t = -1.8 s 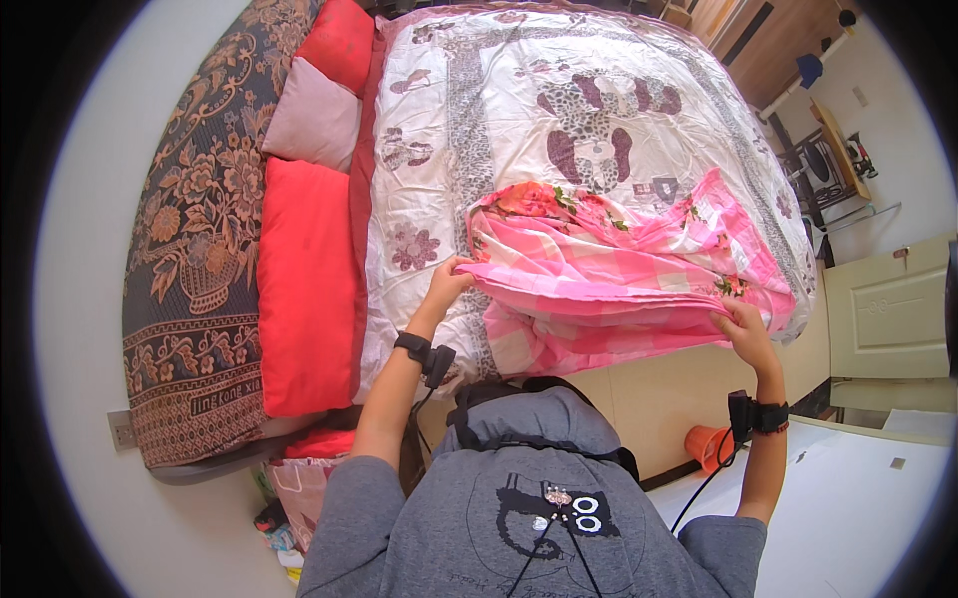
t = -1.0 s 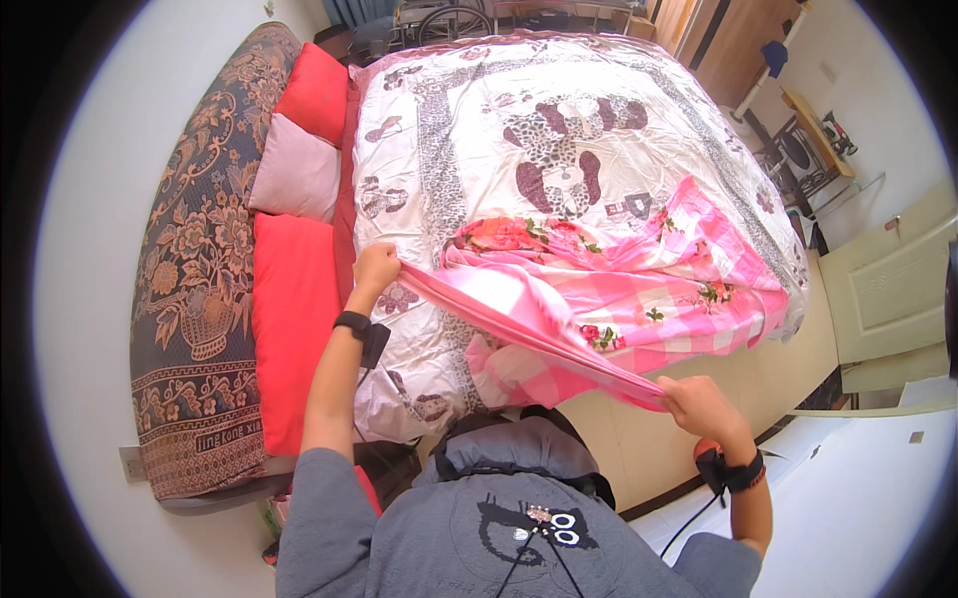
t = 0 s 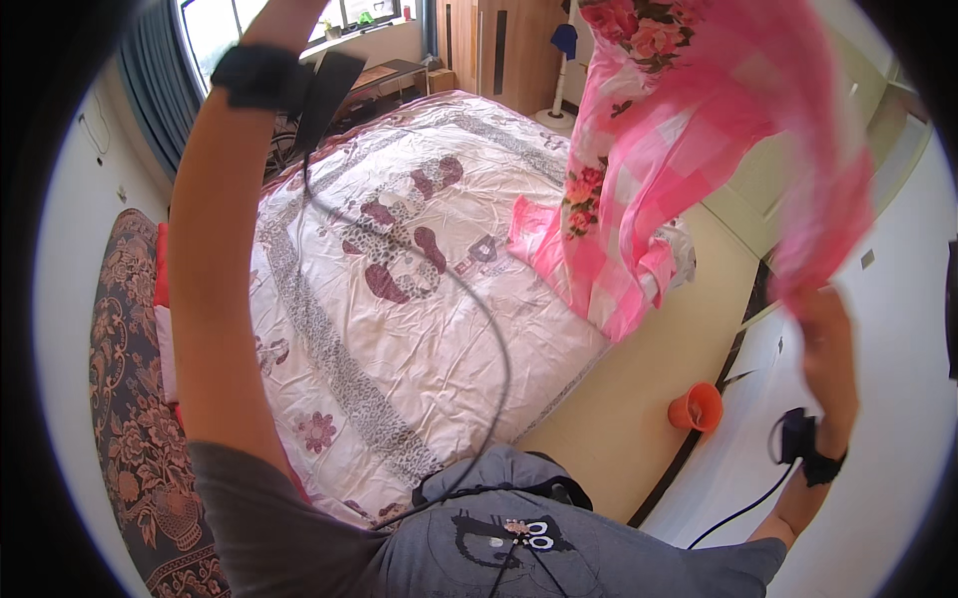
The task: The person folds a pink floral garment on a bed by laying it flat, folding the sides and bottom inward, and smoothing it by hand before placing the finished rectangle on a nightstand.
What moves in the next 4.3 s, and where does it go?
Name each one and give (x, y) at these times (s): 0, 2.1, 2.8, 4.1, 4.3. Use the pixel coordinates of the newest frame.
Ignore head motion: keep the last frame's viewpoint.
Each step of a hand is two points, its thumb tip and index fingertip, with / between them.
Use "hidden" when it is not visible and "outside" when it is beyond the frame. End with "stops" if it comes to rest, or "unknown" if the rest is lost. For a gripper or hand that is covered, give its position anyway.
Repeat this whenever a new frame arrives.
pink checked floral sheet: (674, 142) (541, 218) (352, 394) (364, 428) (387, 423)
right hand: (829, 324)/(818, 308) (866, 134)/(859, 116) (244, 511)/(258, 504) (323, 559)/(326, 558) (330, 533)/(332, 536)

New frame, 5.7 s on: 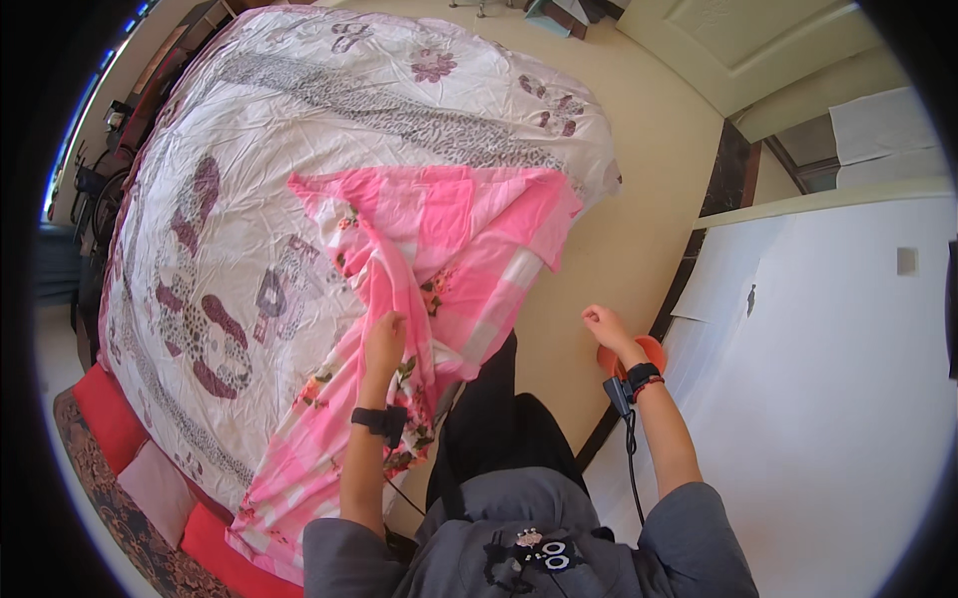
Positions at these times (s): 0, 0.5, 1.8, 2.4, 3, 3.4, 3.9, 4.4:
pink checked floral sheet: (397, 306) (473, 224) (459, 222) (416, 209) (418, 55) (539, 8) (529, 167) (550, 226)
left hand: (405, 323)/(405, 317) (506, 187)/(509, 172) (489, 150)/(477, 148) (309, 204)/(296, 213) outside unknown
right hand: (586, 321)/(585, 319) (566, 223)/(565, 210) (635, 225)/(631, 222) (635, 206)/(631, 209) (619, 126)/(622, 127) (668, 120)/(664, 122) (624, 130)/(609, 119) (571, 121)/(564, 112)

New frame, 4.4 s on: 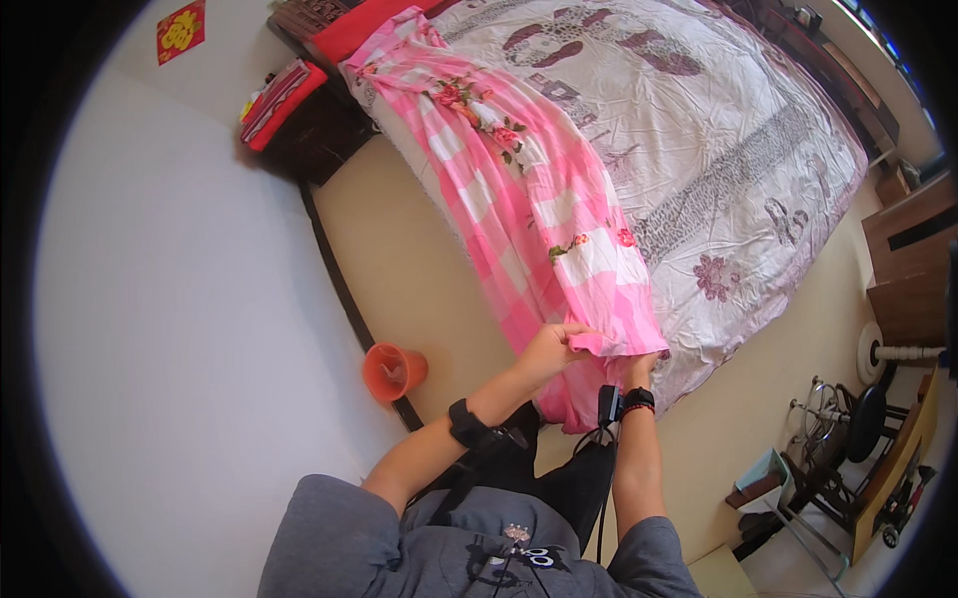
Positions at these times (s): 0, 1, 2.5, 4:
pink checked floral sheet: (524, 202) (575, 340) (580, 354) (622, 320)
left hand: (593, 347)/(602, 340) (486, 475)/(504, 454) (620, 448)/(618, 436) (599, 490)/(580, 485)
right hand: (641, 330)/(657, 337) (753, 327)/(753, 323) (739, 357)/(745, 350) (818, 345)/(803, 335)

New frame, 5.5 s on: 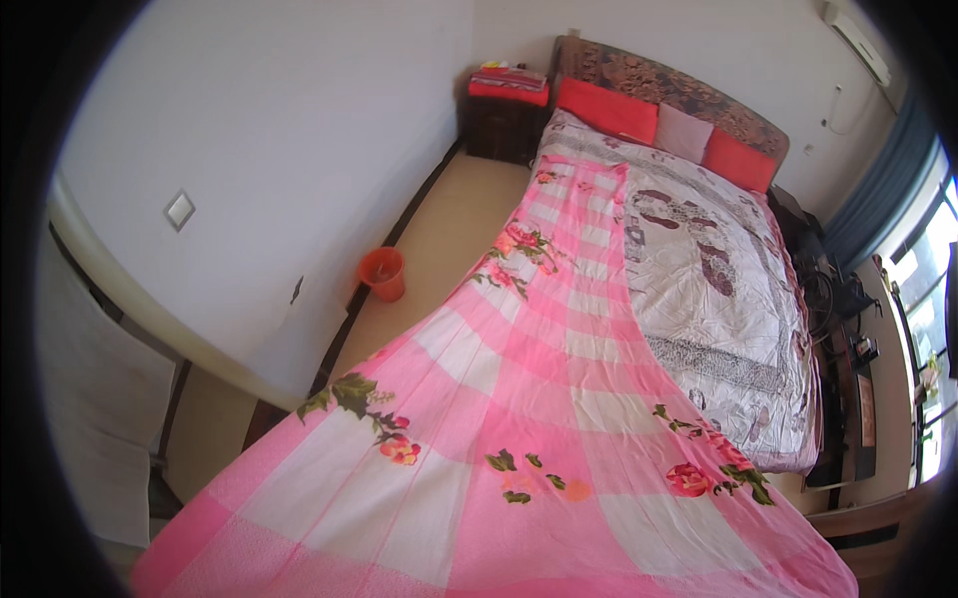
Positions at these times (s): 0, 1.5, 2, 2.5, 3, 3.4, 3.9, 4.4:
pink checked floral sheet: (539, 404) (545, 144) (586, 129) (596, 161) (600, 164) (601, 153) stops
left hand: (325, 454)/(322, 443) (498, 134)/(500, 129) (550, 112)/(551, 110) (565, 152)/(569, 154) (575, 158)/(576, 160) (570, 140)/(568, 141) (567, 132)/(568, 133) (570, 140)/(571, 141)
right hand: (796, 471)/(807, 459) (656, 161)/(656, 162) (655, 136)/(657, 138) (640, 170)/(639, 172) (631, 171)/(630, 172) (643, 167)/(642, 169) stops

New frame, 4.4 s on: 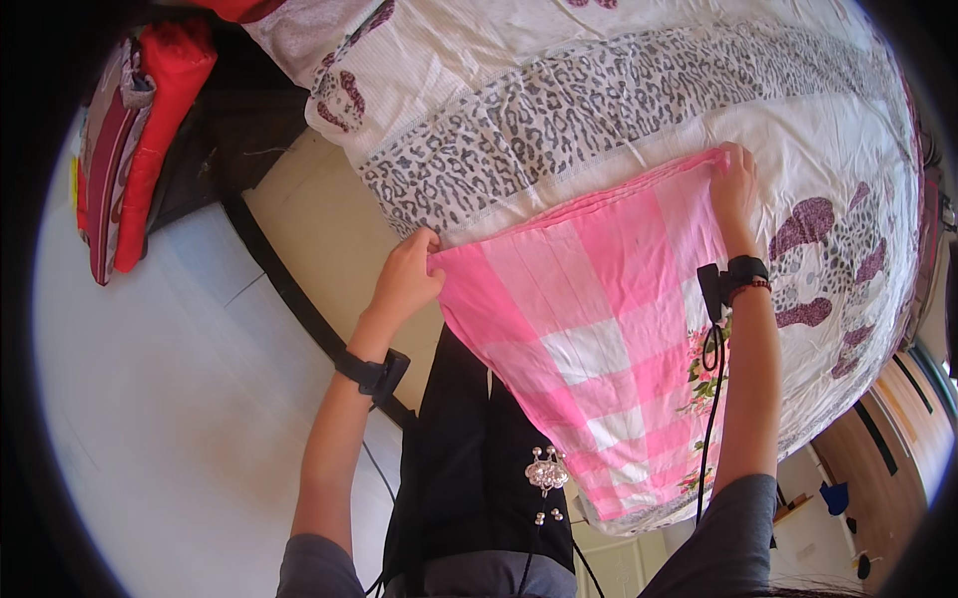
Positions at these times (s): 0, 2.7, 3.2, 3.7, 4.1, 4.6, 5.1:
pink checked floral sheet: (606, 314) hidden hidden hidden hidden (789, 534) (710, 317)

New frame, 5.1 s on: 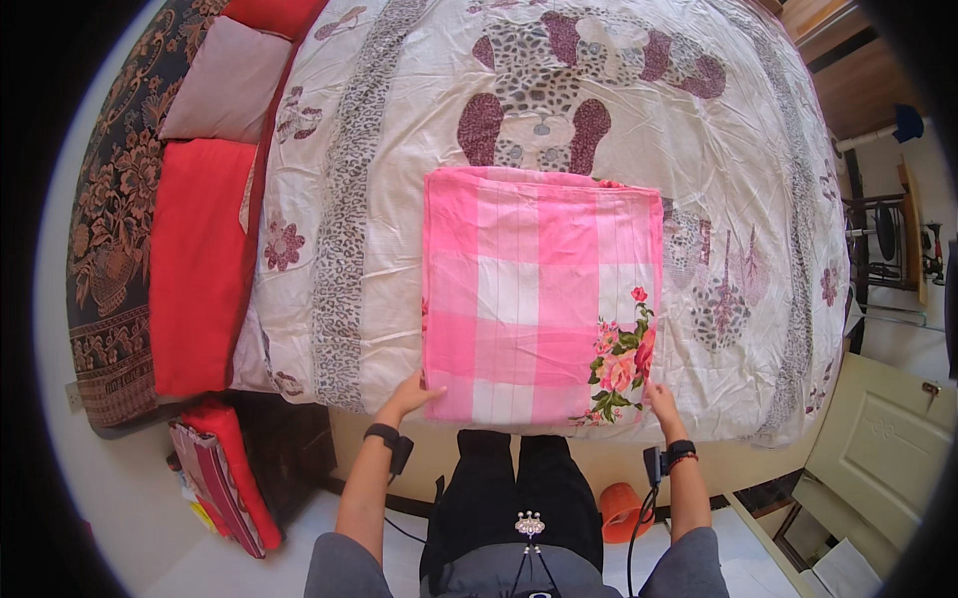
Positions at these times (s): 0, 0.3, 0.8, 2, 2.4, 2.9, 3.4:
pink checked floral sheet: (539, 299) (537, 306) (523, 402) (542, 356) (506, 416) (275, 551) (233, 525)
left hand: (445, 389)/(434, 375) (442, 410)/(443, 405) (417, 505)/(419, 504) (459, 370)/(424, 360) (419, 433)/(396, 407) (273, 579)/(264, 574) (254, 563)/(260, 561)
right hand: (645, 382)/(649, 386) (633, 416)/(631, 413) (634, 503)/(633, 497) (635, 379)/(629, 376) (624, 401)/(628, 383) (261, 497)/(260, 485) (207, 481)/(206, 470)

